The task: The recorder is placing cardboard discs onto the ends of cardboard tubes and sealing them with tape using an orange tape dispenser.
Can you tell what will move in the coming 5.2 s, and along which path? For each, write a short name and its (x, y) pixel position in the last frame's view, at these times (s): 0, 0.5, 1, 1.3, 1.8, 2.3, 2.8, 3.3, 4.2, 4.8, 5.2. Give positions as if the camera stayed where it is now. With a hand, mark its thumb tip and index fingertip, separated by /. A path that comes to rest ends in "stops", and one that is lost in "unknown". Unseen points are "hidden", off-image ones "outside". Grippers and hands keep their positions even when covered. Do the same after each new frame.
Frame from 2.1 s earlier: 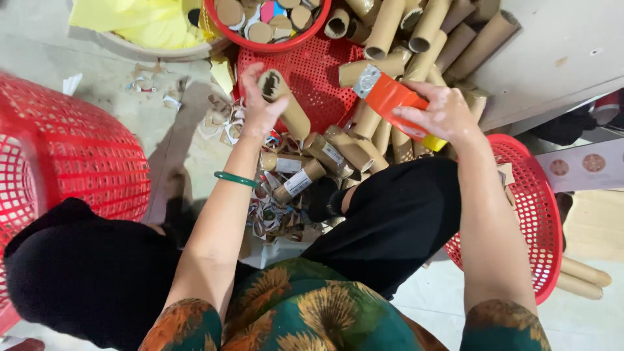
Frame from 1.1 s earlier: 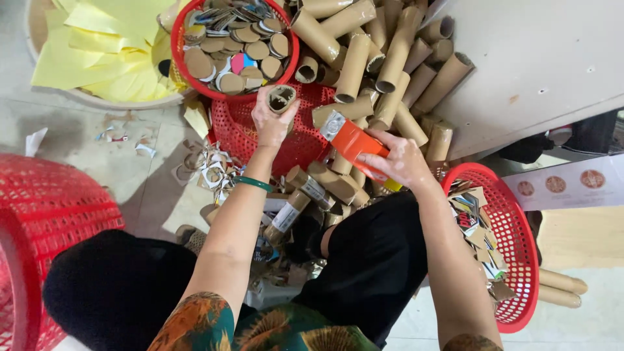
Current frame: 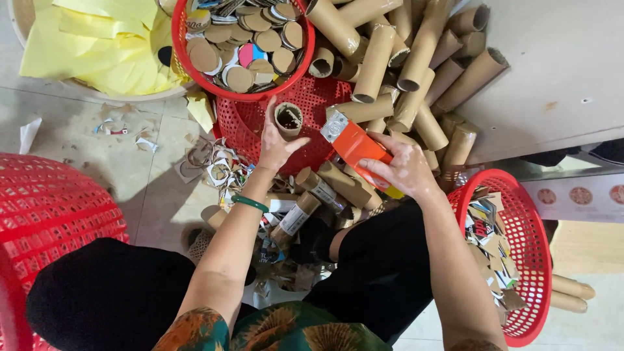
orange tape dispenser: (360, 148) (360, 148) (364, 149) (364, 150) (364, 148) (343, 155) (378, 157) (345, 149) (354, 151) (332, 151) (378, 151)
round cardboard disc: (239, 79) (242, 81) (253, 79) (287, 117) (292, 120) (297, 119) (297, 119) (297, 119) (298, 113) (293, 122) (293, 122)
left hand: (307, 139)/(273, 98) (245, 87)/(234, 69) (267, 98)/(243, 57) (292, 136)/(278, 75) (294, 141)/(289, 81) (286, 126)/(292, 121) (253, 102)/(264, 107) (280, 112)/(272, 105) (304, 131)/(286, 95) (275, 124)/(283, 120) (235, 109)/(240, 112)
right hand: (362, 164)/(373, 134) (362, 164)/(372, 133) (366, 166)/(376, 134) (366, 168)/(376, 136) (367, 166)/(376, 134) (364, 178)/(357, 139) (388, 171)/(387, 140) (342, 160)/(351, 131) (351, 162)/(360, 134) (353, 169)/(346, 134) (389, 169)/(386, 134)

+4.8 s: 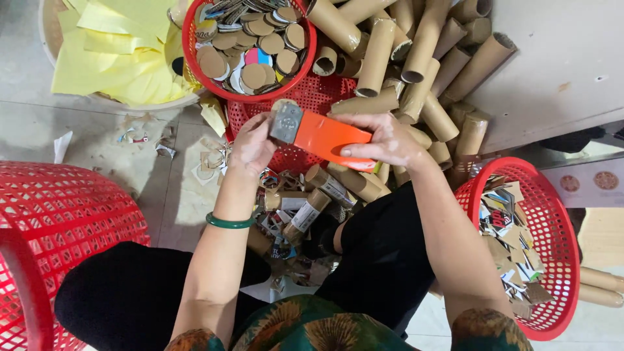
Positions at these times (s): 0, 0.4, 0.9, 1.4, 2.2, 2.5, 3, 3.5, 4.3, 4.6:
orange tape dispenser: (324, 137) (369, 136) (334, 137) (341, 139) (344, 147) (331, 139) (322, 132) (320, 127) (308, 128) (310, 132)
brown cardboard tube: (288, 122) (287, 125) (287, 125) (294, 123) (290, 133) (286, 136) (286, 136) (285, 138) (263, 154) (258, 150)
round cardboard disc: (283, 105) (283, 105) (283, 105) (293, 109) (302, 104) hidden hidden hidden hidden hidden
left hand: (270, 116)/(278, 112) (232, 103)/(237, 106) (273, 116)/(273, 124) (315, 116)/(287, 98) (302, 138)/(277, 117) (283, 120)/(277, 117) (275, 123)/(277, 122) (273, 122)/(266, 116) (281, 143)/(269, 125) (277, 147)/(269, 125)
right hand: (344, 153)/(336, 120) (380, 152)/(377, 119) (333, 151)/(338, 117) (336, 147)/(344, 121) (339, 155)/(347, 133) (338, 148)/(346, 126) (330, 142)/(332, 125) (311, 132)/(325, 112) (300, 126)/(317, 111) (304, 134)/(319, 118)

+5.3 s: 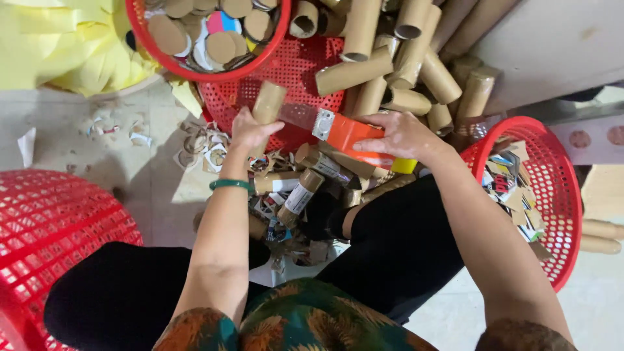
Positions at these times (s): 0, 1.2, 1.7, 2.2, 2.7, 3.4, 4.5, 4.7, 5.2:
orange tape dispenser: (357, 137) (358, 126) (358, 128) (362, 143) (344, 147) (333, 145) (332, 143) (334, 143) (322, 132)
brown cardboard tube: (263, 117) (272, 109) (274, 108) (289, 82) hidden hidden hidden hidden hidden
round cardboard disc: hidden (254, 72) (258, 79) (287, 38) hidden hidden hidden hidden hidden
brown cardboard tube: (255, 227) (255, 227) (255, 227) (255, 227) (255, 227) (231, 220) (227, 112) (232, 119) (260, 90)
left hand: (282, 126)/(248, 110) (279, 105)/(269, 77) (285, 90)/(253, 66) (308, 61)/(273, 35) (205, 82)/(203, 77) (224, 195)/(212, 192) (261, 107)/(233, 68) (258, 125)/(240, 73) (274, 102)/(266, 55)
right hand: (356, 148)/(362, 121) (353, 150)/(356, 110) (354, 152)/(359, 110) (358, 162)/(359, 124) (342, 166)/(344, 126) (335, 155)/(334, 123) (335, 156)/(335, 121) (333, 156)/(334, 121) (321, 150)/(327, 110)

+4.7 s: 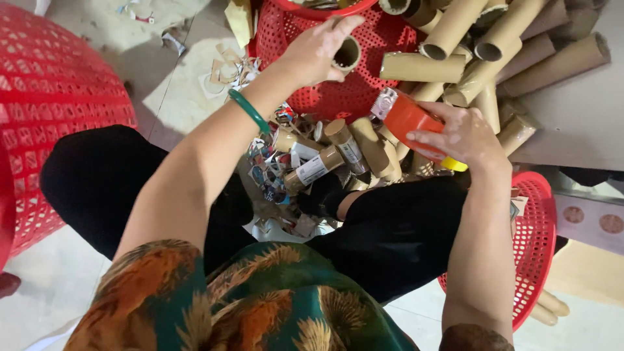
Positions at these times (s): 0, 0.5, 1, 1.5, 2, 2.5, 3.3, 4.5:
orange tape dispenser: (413, 126) (412, 110) (430, 116) (446, 112) (445, 122) (458, 117) (435, 83) (409, 101)
brown cardboard tube: (341, 56) (383, 39) (382, 49) stops
round cardboard disc: outside outside outside outside (380, 44) (380, 48) hidden (376, 40)
left hand: (340, 78)/(358, 16) (369, 62)/(390, 10) outside (391, 10)/outside (382, 66)/(411, 3) (380, 71)/(412, 14) (388, 11)/(393, 17) (371, 21)/(365, 23)
right hand: (410, 138)/(421, 105) (406, 126)/(424, 91) (427, 132)/(444, 99) (447, 128)/(464, 93) (446, 140)/(464, 109) (457, 136)/(483, 106) (449, 121)/(457, 79) (408, 110)/(425, 85)

